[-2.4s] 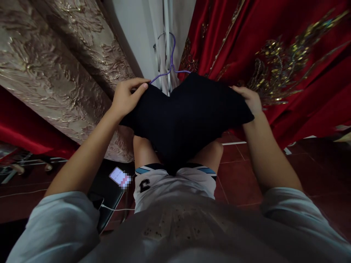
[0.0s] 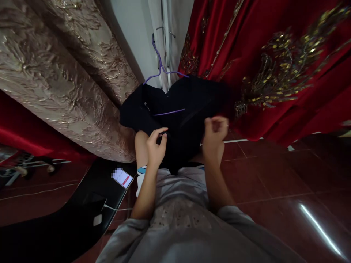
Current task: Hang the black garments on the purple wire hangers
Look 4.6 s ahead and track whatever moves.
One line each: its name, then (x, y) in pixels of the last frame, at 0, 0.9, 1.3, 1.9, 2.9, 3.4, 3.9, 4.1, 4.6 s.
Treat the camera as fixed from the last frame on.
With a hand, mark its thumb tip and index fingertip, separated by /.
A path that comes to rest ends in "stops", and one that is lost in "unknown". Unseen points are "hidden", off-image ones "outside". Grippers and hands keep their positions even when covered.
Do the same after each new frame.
black garment: (175, 117) (170, 119) (170, 118) (171, 119) (164, 119) (166, 122) (173, 126) (167, 147) (168, 136)
left hand: (165, 134)/(168, 130) (168, 143)/(170, 138) (168, 136)/(168, 129) (171, 142)/(171, 136) (180, 142)/(177, 144) (151, 94)/(149, 92) (138, 123)/(141, 129) (157, 125)/(157, 127) (161, 150)/(159, 151)
right hand: (210, 118)/(212, 118) (169, 139)/(169, 144) (171, 139)/(171, 142) (173, 141)/(173, 148) (163, 83)/(162, 97) (166, 108)/(169, 118) (174, 126)/(173, 132) (169, 136)/(171, 130) (166, 109)/(160, 107)

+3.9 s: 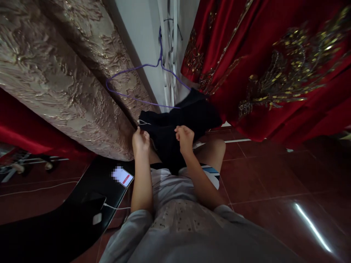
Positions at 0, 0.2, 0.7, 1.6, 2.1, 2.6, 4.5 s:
black garment: (175, 126) (170, 146) (171, 135) (177, 128) (183, 119) (181, 114) (173, 119)
purple wire hanger: (160, 70) (160, 70) (160, 70) (170, 69) (167, 69) (167, 62) (179, 70)
left hand: (140, 122)/(143, 128) (160, 124)/(159, 126) (163, 150)/(160, 150) (138, 96)/(141, 95) (140, 83)/(135, 89) (148, 83)/(147, 87) unknown
right hand: (177, 126)/(175, 131) (172, 136)/(173, 130) (170, 108)/(164, 106) (212, 98)/(214, 82) unknown

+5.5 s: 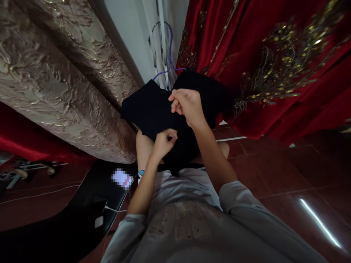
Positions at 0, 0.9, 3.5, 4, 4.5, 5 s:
black garment: (167, 117) (181, 110) (177, 118) (182, 115) (149, 153) (169, 111)
purple wire hanger: (171, 70) (171, 70) (167, 71) (161, 52) (130, 136) (146, 50)
left hand: (175, 134)/(176, 132) (141, 116)/(145, 117) (139, 90)/(140, 91) (142, 76)/(149, 71) (134, 143)/(141, 142) (138, 111)/(138, 99)
right hand: (169, 83)/(170, 98) (173, 124)/(171, 130) (229, 76)/(213, 86) (225, 93)/(222, 106) (179, 128)/(177, 113) (205, 62)/(204, 73)

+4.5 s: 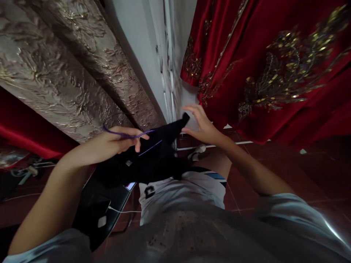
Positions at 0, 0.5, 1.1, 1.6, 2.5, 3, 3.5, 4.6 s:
black garment: (154, 153) (173, 114) (175, 113) (178, 115) (169, 120) (175, 124) (179, 120) (172, 131)
purple wire hanger: (137, 137) (155, 58) (166, 76) stops
left hand: (140, 143)/(147, 143) (145, 114)/(145, 102) (169, 136)/(172, 129) (171, 140)/(170, 130) (182, 142)/(181, 146) (169, 101)/(171, 100) (144, 128)/(145, 131) (133, 123)/(134, 124)
right hand: (183, 131)/(182, 115) (210, 67)/(208, 77) (177, 139)/(181, 142) (179, 138)/(179, 145) (171, 84)/(170, 101) (177, 108)/(176, 118) (173, 133)/(172, 140) (196, 107)/(203, 113)

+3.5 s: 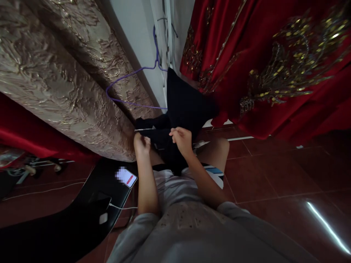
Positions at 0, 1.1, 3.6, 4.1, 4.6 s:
black garment: (178, 117) (171, 128) (160, 132) (173, 119) (174, 118)
purple wire hanger: (156, 72) (167, 71) (190, 86) (174, 61) (172, 69)
left hand: (142, 126)/(144, 129) (131, 120)/(131, 121) (148, 106)/(152, 106) (145, 123)/(141, 117) unknown
right hand: (172, 130)/(171, 137) (195, 103)/(203, 109) (194, 115)/(205, 92) (205, 103)/(209, 67) (176, 132)/(182, 127)

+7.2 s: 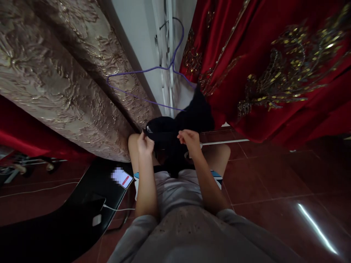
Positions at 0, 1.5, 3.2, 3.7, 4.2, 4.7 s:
black garment: (181, 126) (160, 130) (181, 118) (185, 111) (184, 129) (160, 144)
purple wire hanger: (170, 72) (170, 72) (176, 67) (189, 50) (150, 80) hidden
left hand: (147, 123)/(151, 126) (117, 115)/(114, 120) (133, 96)/(137, 92) (152, 109)/(157, 107) (147, 93)/(156, 93) unknown
right hand: (179, 131)/(178, 138) (181, 108)/(184, 111) (236, 84)/(220, 97) (242, 66)/(240, 85) (221, 120)/(213, 128) (186, 119)/(186, 119)

